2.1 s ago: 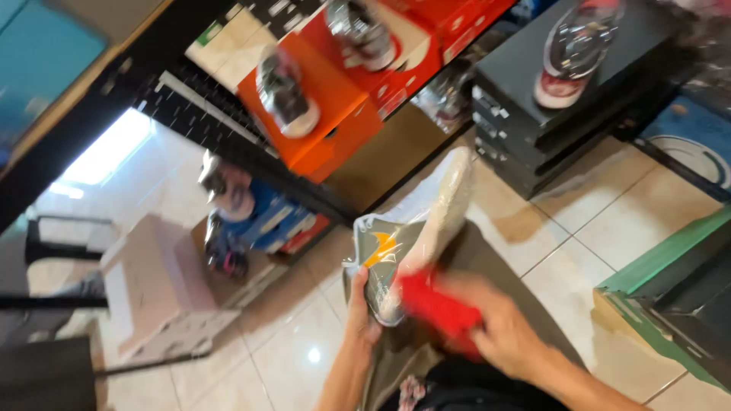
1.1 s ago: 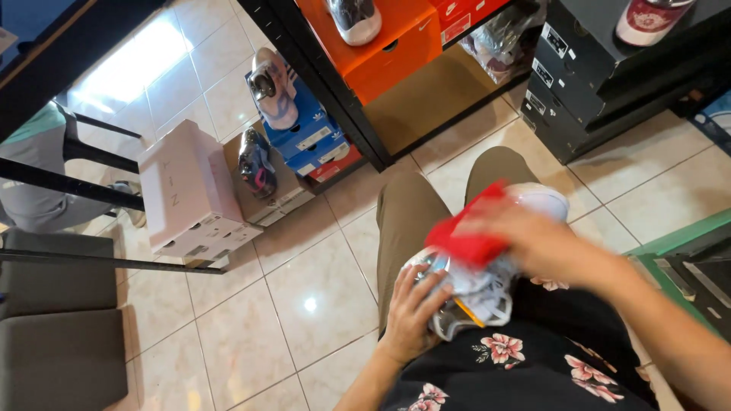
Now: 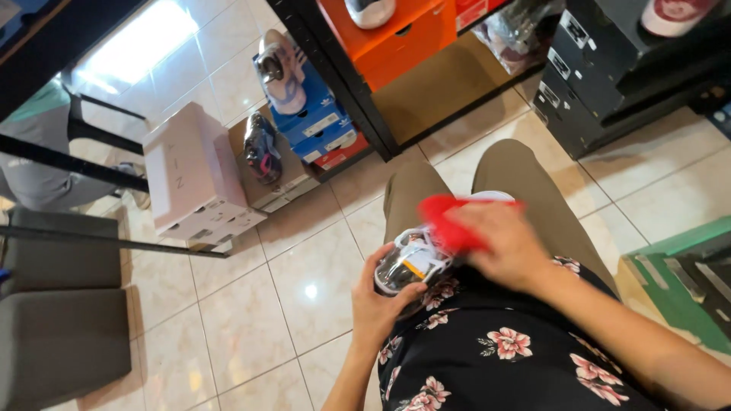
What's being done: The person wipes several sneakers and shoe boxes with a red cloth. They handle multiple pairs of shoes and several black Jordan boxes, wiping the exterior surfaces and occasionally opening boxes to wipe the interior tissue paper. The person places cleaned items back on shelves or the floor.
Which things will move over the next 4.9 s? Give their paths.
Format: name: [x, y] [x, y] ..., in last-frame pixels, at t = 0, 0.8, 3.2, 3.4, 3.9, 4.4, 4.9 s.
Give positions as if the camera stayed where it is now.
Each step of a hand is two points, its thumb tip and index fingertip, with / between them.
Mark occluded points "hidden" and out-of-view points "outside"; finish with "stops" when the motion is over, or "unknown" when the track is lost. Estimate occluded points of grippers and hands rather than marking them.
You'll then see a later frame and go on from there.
red cloth: [455, 223] [499, 188] hidden hidden hidden [366, 241] [467, 172]
white and grey sneaker with orange swoosh: [428, 249] [421, 240] [89, 126] [95, 122] [107, 143] [149, 133] [149, 133]
left hand: [425, 292]/[393, 248] [428, 292]/[389, 239] [138, 173]/[119, 176] [139, 175]/[119, 169] [161, 201]/[156, 228] [184, 223]/[187, 219] [382, 161]/[379, 153]
right hand: [474, 253]/[452, 214] [506, 213]/[505, 181] unknown

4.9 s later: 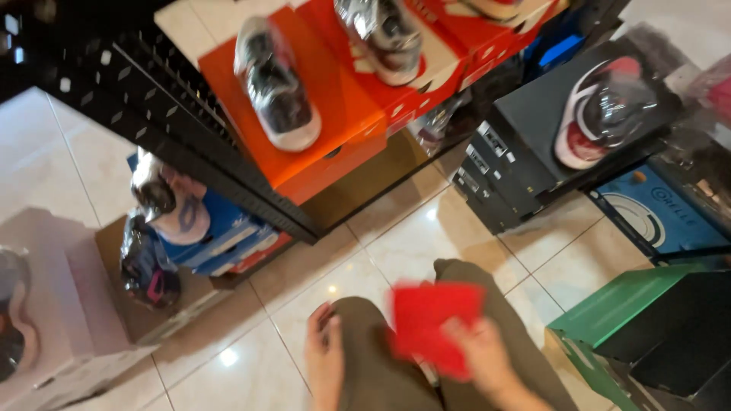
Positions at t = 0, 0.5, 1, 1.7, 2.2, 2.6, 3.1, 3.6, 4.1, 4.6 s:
red cloth: [434, 324] [471, 343] [483, 332] outside [549, 359] [529, 406] outside outside [556, 341] [554, 339]
black, red and white sneaker: [605, 112] [605, 112] [602, 130] outside outside outside [460, 361] outside outside [495, 404]
left hand: [336, 322]/[329, 305] [601, 186]/[549, 136] [559, 146]/[556, 144] outside/[413, 399] outside outside outside/[405, 392] outside/[464, 410] outside/[451, 404] outside/[441, 390]
right hand: [452, 326]/[448, 331] [456, 357]/[451, 347] [492, 357]/[490, 342] outside [569, 392]/[546, 344] outside/[525, 390] outside outside/[524, 398] [559, 368]/[571, 326] [550, 365]/[560, 328]

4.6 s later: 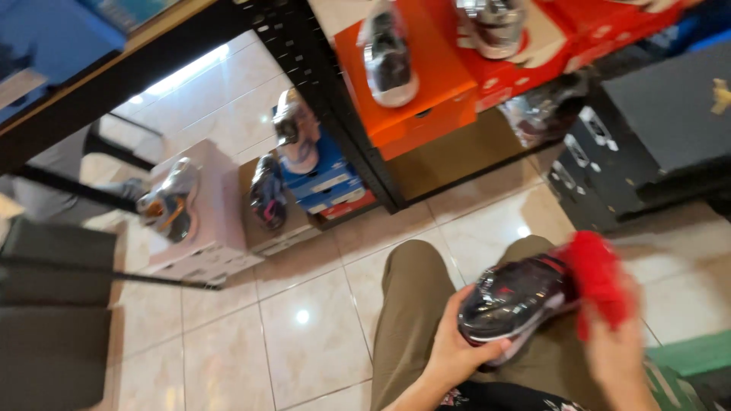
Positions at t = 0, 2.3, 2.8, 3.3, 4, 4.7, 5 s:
red cloth: [598, 281] hidden hidden [561, 327] [403, 343] [491, 249] [418, 340]
black, red and white sneaker: [520, 299] [407, 177] stops
black Jordan shoe box: [674, 120] [674, 120] [697, 122] [660, 142] [479, 310] [492, 323] [486, 312]
left hand: [503, 348]/[476, 288] [517, 196]/[516, 199] [640, 156]/[583, 170] [573, 182]/[571, 192] [399, 354]/[410, 333] [412, 384]/[429, 361] [403, 385]/[418, 370]

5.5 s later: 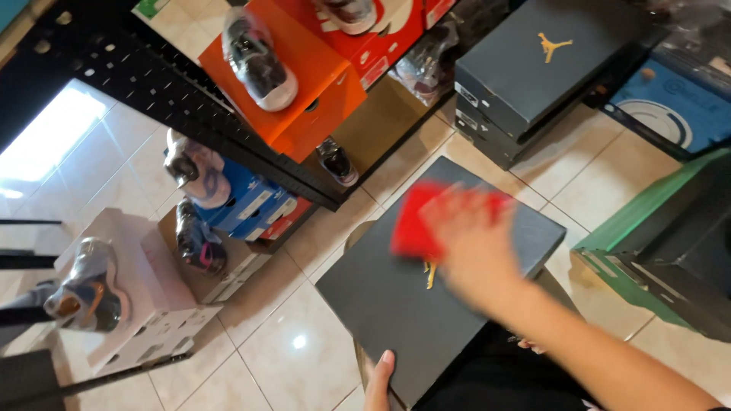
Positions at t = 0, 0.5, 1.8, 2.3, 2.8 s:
red cloth: [432, 223] [562, 149] [388, 338] [438, 267] [481, 207]
black Jordan shoe box: [440, 274] [441, 268] [464, 257] [480, 244] [317, 279]
left hand: [386, 359]/[386, 340] [437, 388]/[415, 346] [392, 360]/[344, 332] [418, 353]/[386, 327] [293, 375]/[312, 353]
right hand: [444, 261]/[432, 202] [567, 164]/[563, 156] [422, 361]/[371, 335] unknown

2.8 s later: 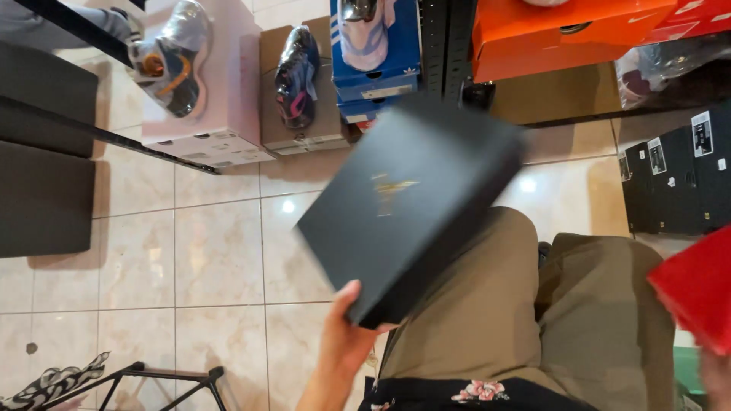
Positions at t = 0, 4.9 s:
red cloth: [697, 288] outside
black Jordan shoe box: [409, 205] [438, 176]
black Jordan shoe box: [702, 160] outside
left hand: [354, 288]/[378, 278] [696, 251]/[638, 225]
right hand: [729, 285]/outside outside

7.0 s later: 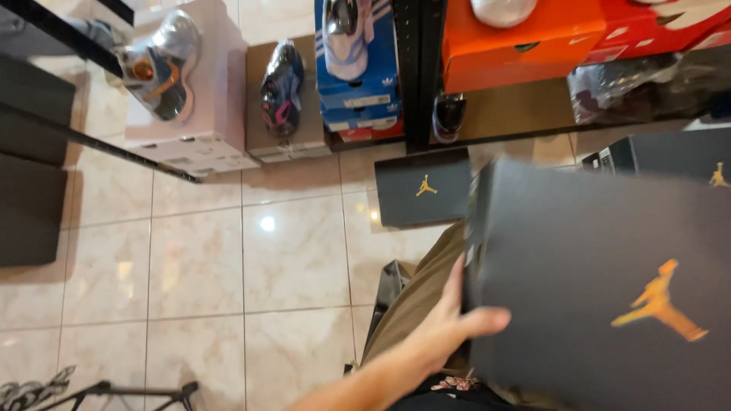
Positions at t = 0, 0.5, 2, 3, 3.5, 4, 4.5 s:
red cloth: hidden hidden [517, 214] [718, 204] [708, 239] [612, 259] [649, 176]
black Jordan shoe box: [628, 291] [600, 153] [416, 196] [431, 178] stops
black Jordan shoe box: [685, 160] [685, 160] [685, 160] [685, 160] [685, 160] [685, 183] [688, 183]
left hand: [498, 318]/[470, 253] [499, 143]/[496, 166] [371, 202]/[357, 213] [547, 192]/[546, 181] [641, 157]/[633, 122] [622, 173]/[575, 178] [627, 189]/[598, 174]

